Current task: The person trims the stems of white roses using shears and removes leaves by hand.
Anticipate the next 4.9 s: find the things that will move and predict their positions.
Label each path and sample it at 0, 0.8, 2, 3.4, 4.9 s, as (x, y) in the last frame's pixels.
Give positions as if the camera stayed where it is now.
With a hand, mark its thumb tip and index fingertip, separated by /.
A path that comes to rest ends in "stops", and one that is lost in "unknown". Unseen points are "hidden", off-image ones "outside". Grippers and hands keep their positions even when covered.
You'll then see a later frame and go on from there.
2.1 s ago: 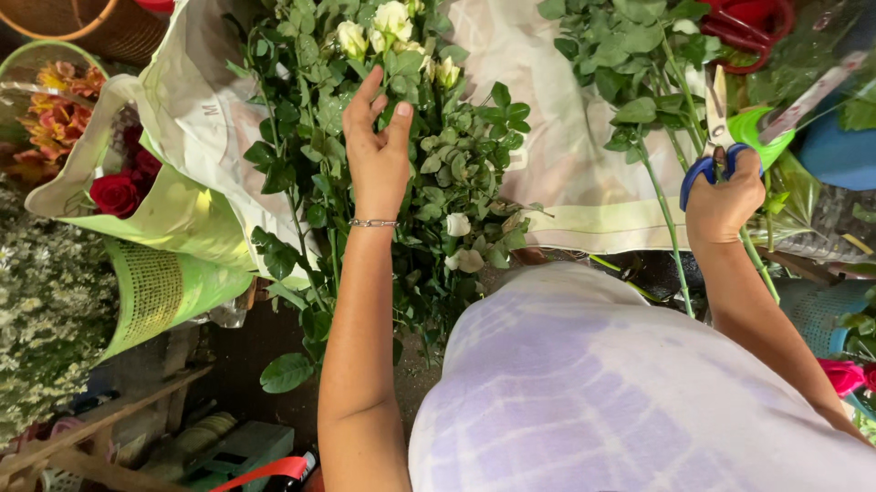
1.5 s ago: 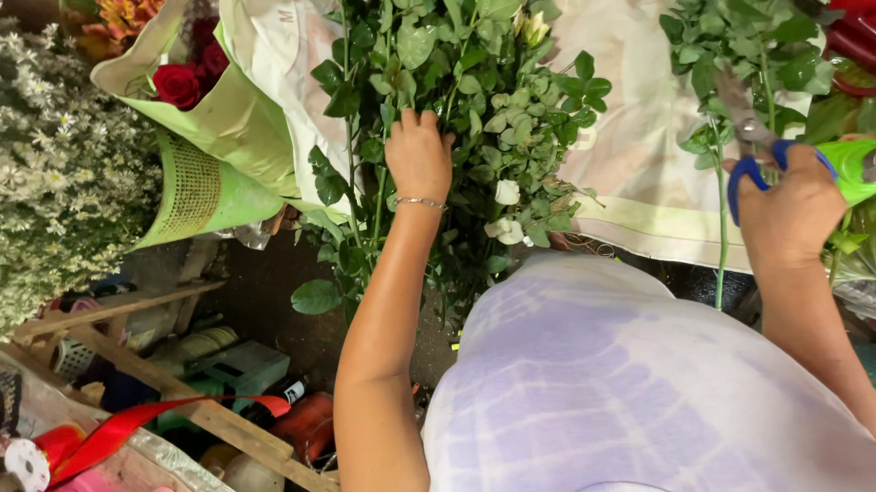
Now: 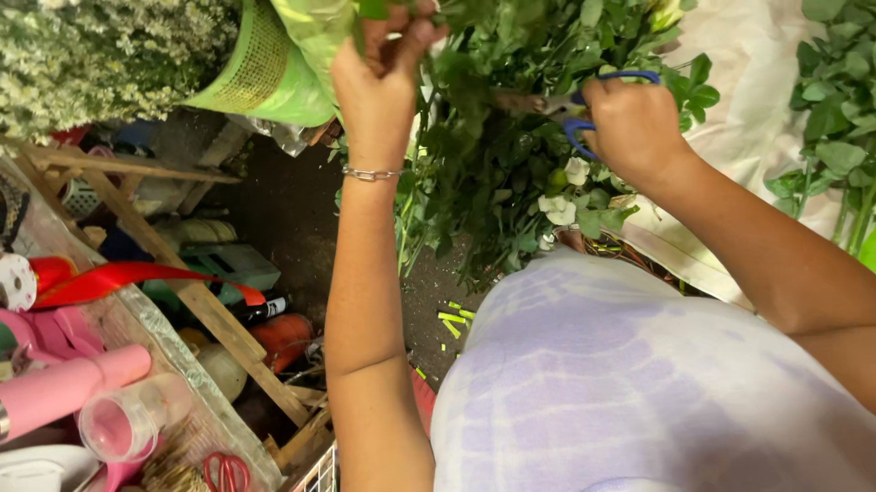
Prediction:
blue-handled shears: (561, 105) (675, 133) (641, 165) (611, 133) (690, 171)
white rose with leafy stem: (431, 34) (376, 12) (434, 30) (434, 30) outside
left hand: (423, 24)/(411, 7) (353, 11)/(337, 12) (414, 18)/(406, 9) (515, 71)/(506, 53) outside
right hand: (594, 127)/(595, 102) (650, 180)/(694, 157) (622, 209)/(650, 175) (586, 183)/(642, 165) (656, 190)/(685, 187)

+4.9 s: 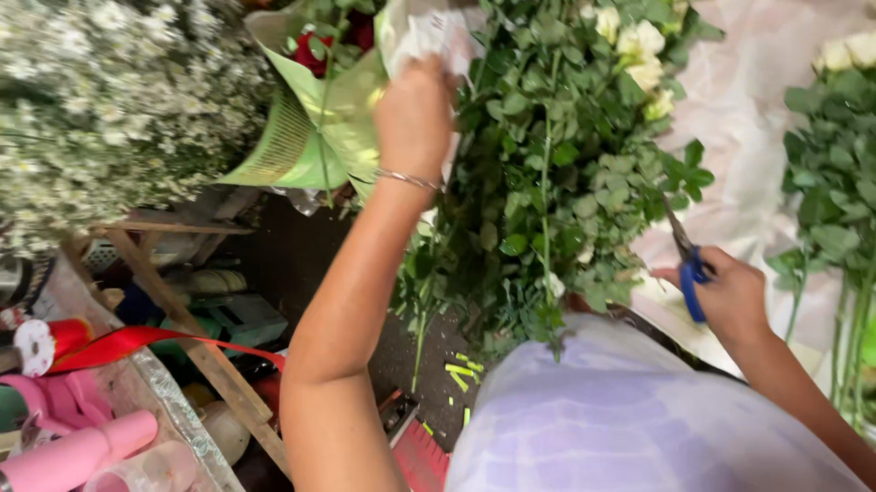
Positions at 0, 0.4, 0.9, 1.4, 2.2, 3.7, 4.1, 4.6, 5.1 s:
blue-handled shears: (687, 254) (665, 256) (657, 268) (652, 244) (642, 263) (693, 294) (722, 335) (815, 278) (698, 219)
white rose with leafy stem: (549, 144) (568, 160) (572, 102) (567, 120) (581, 154) (576, 131) (568, 221) (637, 246) (616, 247)
left hand: (446, 86)/(433, 90) (583, 162)/(574, 179) (518, 29)/(524, 54) (490, 60)/(509, 49) (557, 109)/(570, 99) (637, 242)/(630, 223) (540, 189)/(532, 118) (636, 235)/(662, 193) (620, 248)/(618, 207)
right hand: (656, 272)/(684, 268) (635, 283)/(660, 276) (633, 284)/(643, 269) (620, 266)/(638, 257) (618, 290)/(631, 284) (673, 283)/(683, 269) (691, 338)/(704, 331) (723, 271)/(758, 262) (629, 236)/(670, 217)

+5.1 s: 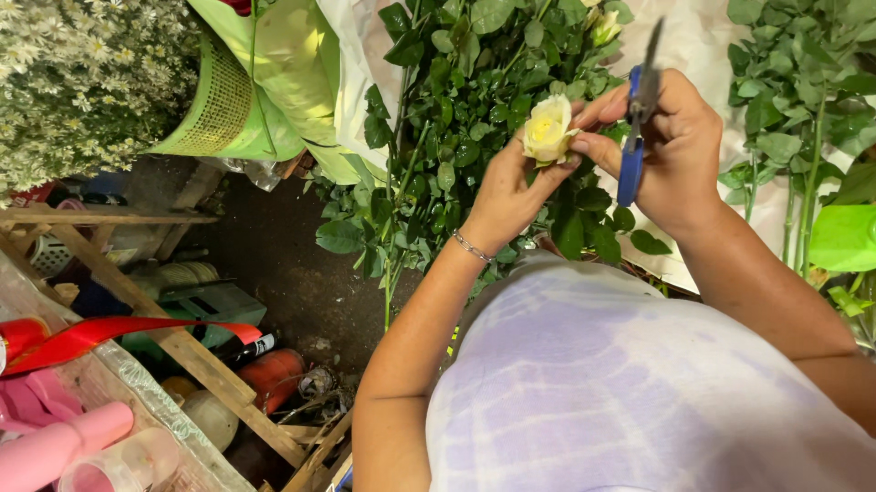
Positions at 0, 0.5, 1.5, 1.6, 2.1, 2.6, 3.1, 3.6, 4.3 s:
blue-handled shears: (639, 112) (702, 75) (669, 108) (661, 107) (684, 102) (744, 209) (826, 156) (674, 194) (716, 169)
white rose with leafy stem: (564, 157) (565, 151) (566, 155) (570, 153) (552, 149) (714, 119) (759, 160) (809, 151) (809, 151)
bright green plastic scoop with handle: (842, 236) (842, 236) (842, 236) (842, 236) (842, 236) (842, 236) (842, 236) (842, 236) (862, 265)
left hand: (571, 164)/(567, 122) (569, 151)/(565, 131) (570, 150)/(564, 136) (574, 152)/(567, 134) (531, 128)/(539, 112) (592, 46)/outside (631, 87)/(618, 49) (677, 178)/(677, 129) (726, 132)/(743, 136)
right hand: (575, 143)/(611, 115) (620, 98)/(651, 73) (586, 132)/(633, 95) (576, 132)/(624, 106) (626, 145)/(639, 104) (700, 213)/(719, 207) (797, 177)/(824, 178) (679, 209)/(704, 193) outside

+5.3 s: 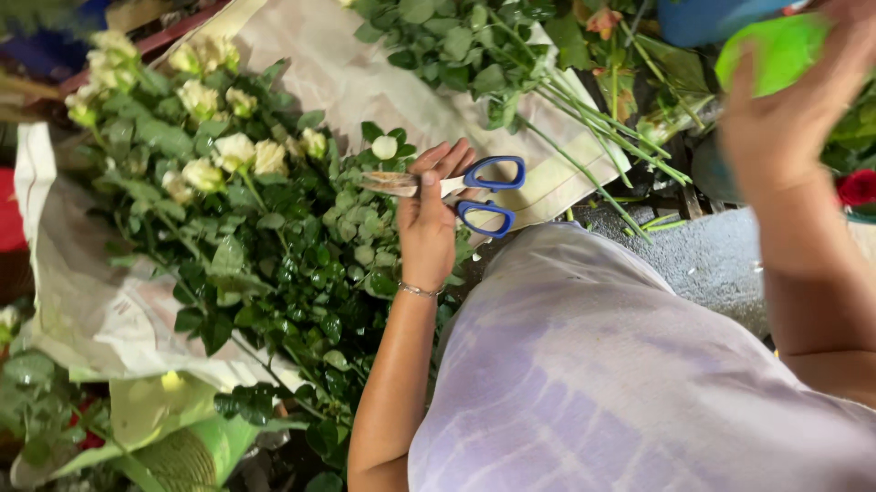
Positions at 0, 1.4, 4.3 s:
blue-handled shears: (449, 189) (417, 198) (416, 243)
left hand: (429, 172)/(450, 151) (258, 323)/(258, 323) unknown
right hand: (749, 41)/(783, 33) (450, 218)/(433, 190) (435, 278)/(434, 243)

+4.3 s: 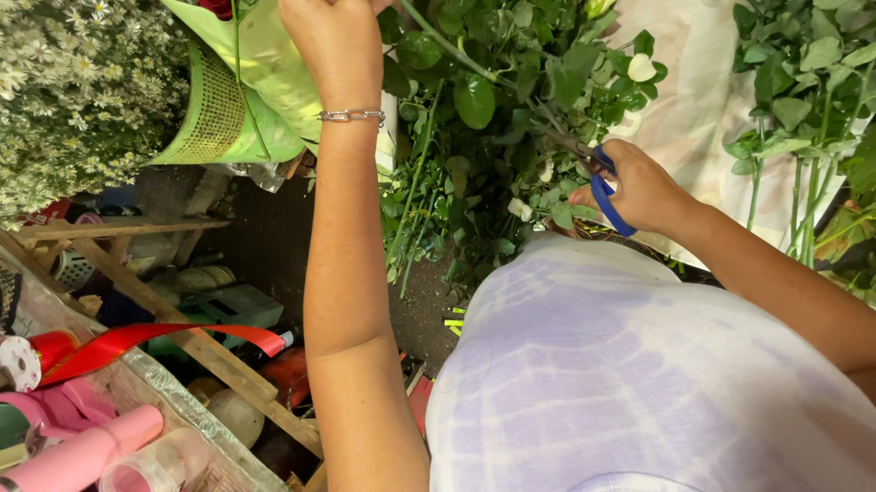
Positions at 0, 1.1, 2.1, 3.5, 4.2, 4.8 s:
blue-handled shears: (591, 159) (577, 160) (590, 179) (613, 184) (710, 166) (694, 204)
large white rose with leafy stem: hidden (479, 56) (494, 71) (435, 48) (452, 16) (498, 25)
right hand: (571, 199)/(600, 175) (555, 187)/(593, 183) (579, 211)/(589, 209) (612, 201)/(590, 200) (671, 174)/(699, 145) (662, 203)/(676, 188)

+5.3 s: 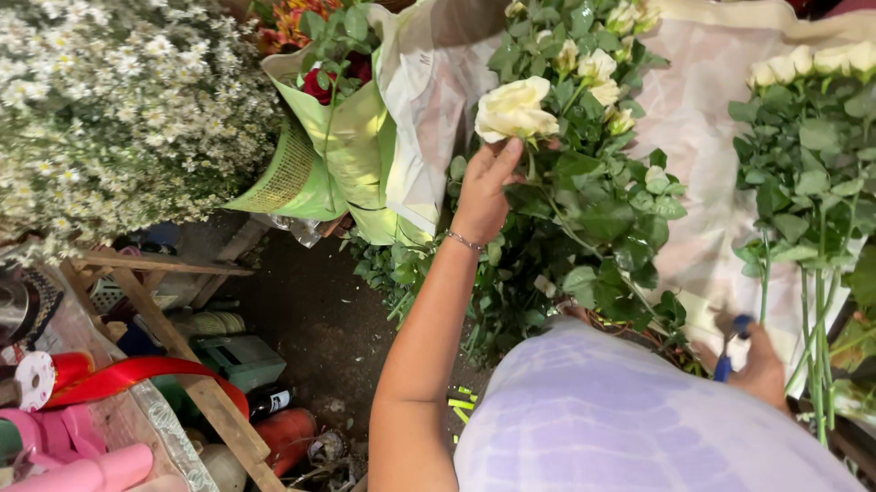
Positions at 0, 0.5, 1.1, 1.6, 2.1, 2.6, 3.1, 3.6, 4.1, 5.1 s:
blue-handled shears: (731, 344) (620, 224) (723, 180) (652, 219) (658, 153) (647, 150) (687, 162) (677, 153) (668, 146) (650, 253)
large white rose with leafy stem: (568, 205) (608, 215) (591, 215) (592, 213) (583, 223) (583, 225) (589, 216) (583, 222) (593, 235) (568, 211)
left hand: (516, 143)/(523, 123) (584, 196)/(596, 185) (585, 197)/(592, 194) (587, 203)/(588, 199) (576, 206)/(585, 205) (573, 213)/(582, 220) (576, 194)/(587, 196) (576, 198)/(585, 197) (570, 208)/(584, 216) (519, 179)/(532, 170)
right hand: (695, 343)/(718, 320) (609, 194)/(633, 186) (660, 172)/(698, 158) (616, 192)/(634, 198) (589, 186)/(623, 149) (584, 168)/(611, 156) (610, 163)/(640, 160) (613, 163)/(647, 134) (609, 163)/(640, 133) (639, 279)/(630, 270)

